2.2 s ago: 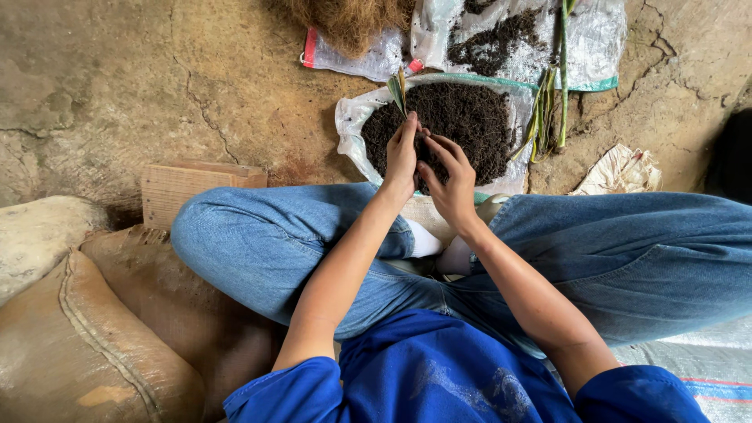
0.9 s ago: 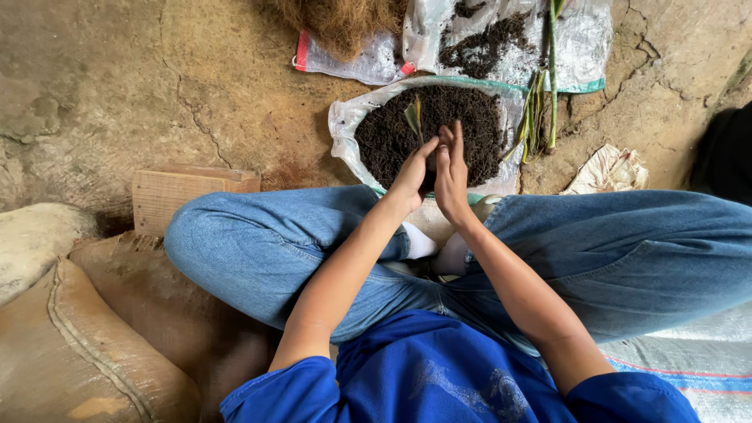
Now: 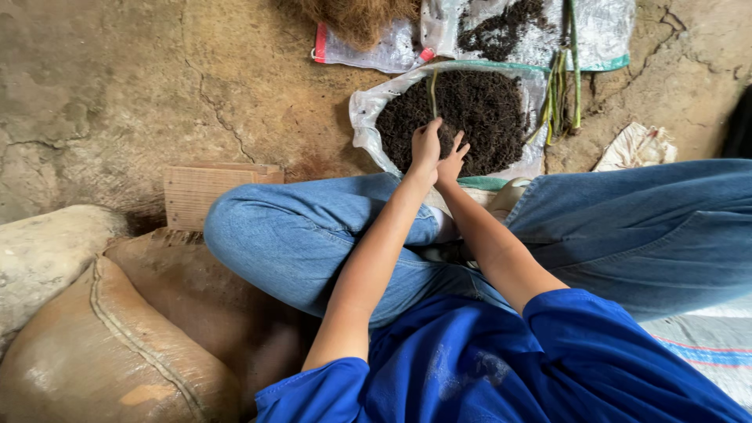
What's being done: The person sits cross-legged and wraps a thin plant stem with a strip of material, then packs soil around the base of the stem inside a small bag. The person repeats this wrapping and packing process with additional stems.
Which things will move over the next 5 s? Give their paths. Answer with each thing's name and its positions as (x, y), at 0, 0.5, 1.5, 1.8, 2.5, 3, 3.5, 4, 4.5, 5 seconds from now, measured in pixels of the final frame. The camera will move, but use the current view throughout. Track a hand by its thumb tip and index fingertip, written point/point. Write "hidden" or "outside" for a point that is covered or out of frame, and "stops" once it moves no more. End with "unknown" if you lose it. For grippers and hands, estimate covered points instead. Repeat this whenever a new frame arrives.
leafy seedling with soil ball: (438, 123) (442, 109) (480, 112) (475, 117) (467, 124) (470, 134) (477, 132) (463, 121) (449, 118) (444, 117)
left hand: (438, 114)/(438, 118) (439, 106)/(434, 106) (449, 109)/(452, 102) (444, 101)/(449, 97) (450, 120)/(444, 106) (451, 126)/(448, 110) (476, 132)/(474, 117) (446, 110)/(458, 108) (438, 110)/(445, 107) (426, 107)/(441, 106)
right hand: (426, 139)/(469, 111) (453, 118)/(451, 110) (499, 102)/(477, 89) (485, 110)/(468, 89) (471, 115)/(459, 119) (466, 129)/(461, 112) (508, 109)/(482, 94) (493, 106)/(472, 90) (459, 125)/(458, 112) (454, 129)/(456, 108)

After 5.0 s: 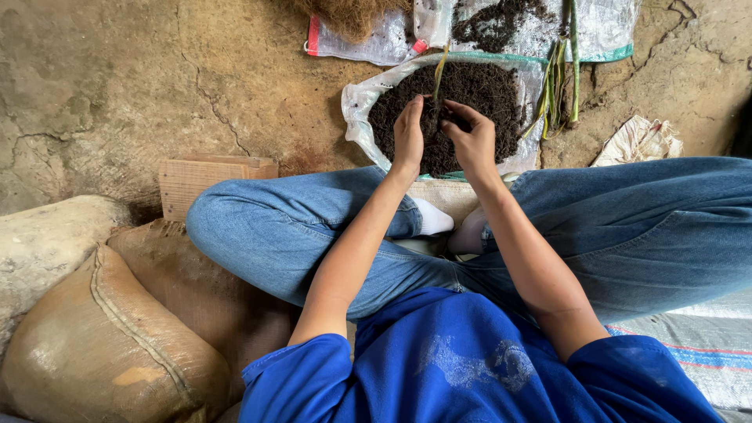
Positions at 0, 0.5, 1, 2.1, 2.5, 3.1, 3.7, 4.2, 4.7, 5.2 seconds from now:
leafy seedling with soil ball: (434, 110) (438, 108) (439, 107) (441, 109) (437, 113) (451, 109) (452, 113) (439, 108) (419, 116) (418, 117)
left hand: (415, 100)/(432, 100) (436, 106)/(440, 103) (417, 102)/(440, 105) (425, 104)/(440, 101) (423, 107)/(435, 114) (443, 108)/(452, 115) (440, 112)/(453, 115) (424, 100)/(438, 100) (412, 101)/(425, 104) (415, 104)/(425, 102)
right hand: (443, 123)/(445, 102) (448, 114)/(448, 100) (455, 109)/(457, 94) (450, 115)/(452, 101) (443, 122)/(442, 109) (444, 124)/(450, 114) (446, 128)/(448, 94) (447, 129)/(444, 97) (427, 131)/(436, 104) (427, 132)/(435, 105)

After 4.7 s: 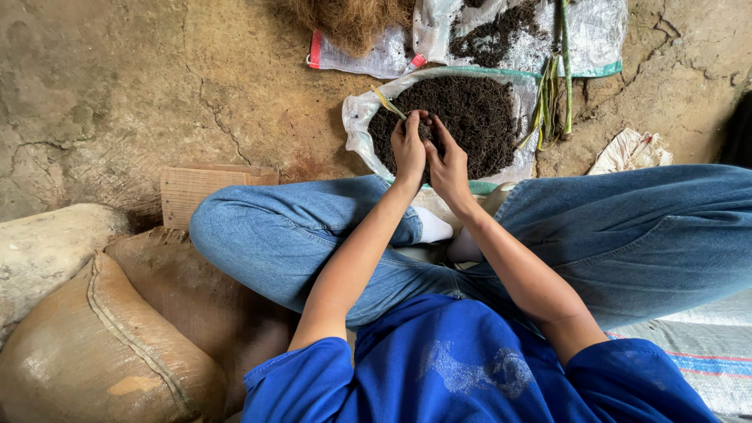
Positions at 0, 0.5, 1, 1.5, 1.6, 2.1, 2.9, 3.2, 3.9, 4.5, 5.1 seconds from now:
leafy seedling with soil ball: (418, 127) (418, 128) (424, 123) (426, 121) (425, 121) (428, 115) (426, 127) (424, 133) (425, 133) (429, 130) (433, 138)
left hand: (412, 112)/(424, 116) (414, 115)/(424, 113) (416, 108)/(431, 109) (415, 107)/(436, 106) (416, 109)/(436, 108) (409, 103)/(429, 102) (423, 116)/(428, 119) (422, 128)/(424, 128) (427, 131)/(429, 130) (432, 130)/(432, 131) (425, 123)/(440, 128)
right hand: (426, 141)/(435, 115) (426, 142)/(435, 116) (437, 131)/(437, 112) (445, 124)/(435, 111) (441, 130)/(434, 116) (439, 127)/(443, 108) (435, 139)/(458, 117) (407, 152)/(419, 127) (415, 144)/(423, 127) (435, 112)/(429, 118) (488, 123)/(470, 123)

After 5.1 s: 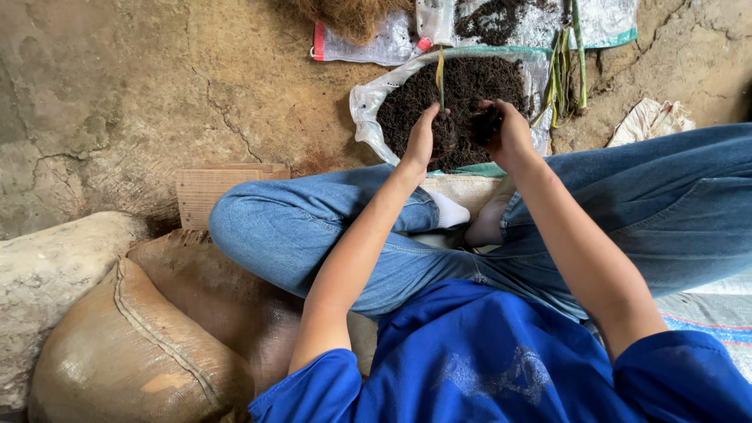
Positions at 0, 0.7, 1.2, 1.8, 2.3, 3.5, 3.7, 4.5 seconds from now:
leafy seedling with soil ball: (444, 122) (447, 130) (448, 122) (452, 117) (450, 116) (448, 114) (467, 117) (472, 122)
left hand: (434, 107)/(450, 111) (436, 119)/(447, 121) (435, 107)/(444, 113) (449, 104)/(447, 119) (442, 109)/(449, 118) (429, 103)/(455, 113) (453, 118)/(464, 116) (480, 120)/(449, 94)
right hand: (499, 102)/(481, 104) (494, 96)/(479, 109) (468, 120)/(457, 100) (460, 124)/(456, 105) (459, 125)/(461, 94) (464, 115)/(459, 102) (469, 109)/(459, 95) (491, 98)/(476, 108)

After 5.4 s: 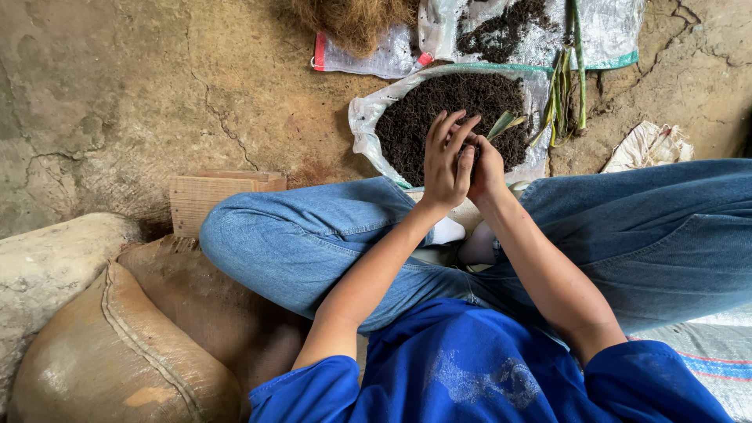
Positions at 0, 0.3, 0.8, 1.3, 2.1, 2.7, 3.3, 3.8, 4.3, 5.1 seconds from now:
leafy seedling with soil ball: (474, 149) (468, 142) (462, 130) (443, 131) (442, 127) (437, 127) (428, 130) (429, 130) (425, 135) (419, 136)
left hand: (468, 149)/(475, 120) (449, 126)/(447, 106) (469, 131)/(454, 110) (449, 128)/(445, 131) (432, 117)/(443, 124) (442, 118)/(446, 128) (434, 117)/(437, 127) (440, 119)/(440, 129) (419, 114)/(426, 124) (410, 114)/(420, 124)
right hand: (474, 135)/(455, 127) (474, 127)/(457, 131) (484, 125)/(464, 126) (463, 145)/(454, 126) (461, 143)/(453, 125) (449, 145)/(448, 129) (444, 153)/(452, 121) (439, 153)/(444, 141) (447, 146)/(446, 132) (439, 158)/(436, 144)

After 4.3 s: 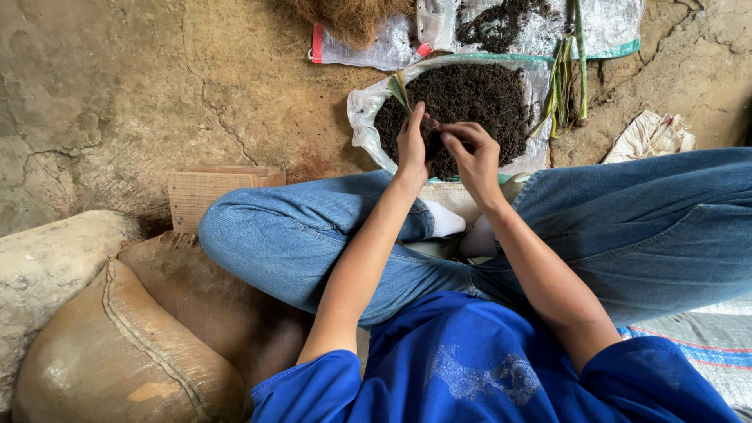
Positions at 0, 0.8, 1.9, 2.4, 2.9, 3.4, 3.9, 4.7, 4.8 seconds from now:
leafy seedling with soil ball: (424, 127) (419, 128) (427, 123) (430, 122) (437, 121) (447, 116) (438, 127) (455, 125) (453, 127)
left hand: (418, 106)/(426, 116) (410, 106)/(420, 116) (410, 116)/(421, 109) (413, 114)/(420, 106) (424, 107)/(431, 107) (437, 96)/(453, 98) (425, 104)/(444, 112) (450, 119)/(446, 117) (444, 119)/(440, 115)
right hand: (447, 138)/(446, 124) (439, 150)/(436, 135) (438, 141)/(445, 119) (418, 138)/(418, 126) (450, 88)/(451, 107) (500, 70)/(485, 89) (500, 79)/(493, 104) (478, 107)/(465, 107) (477, 110)/(463, 109)

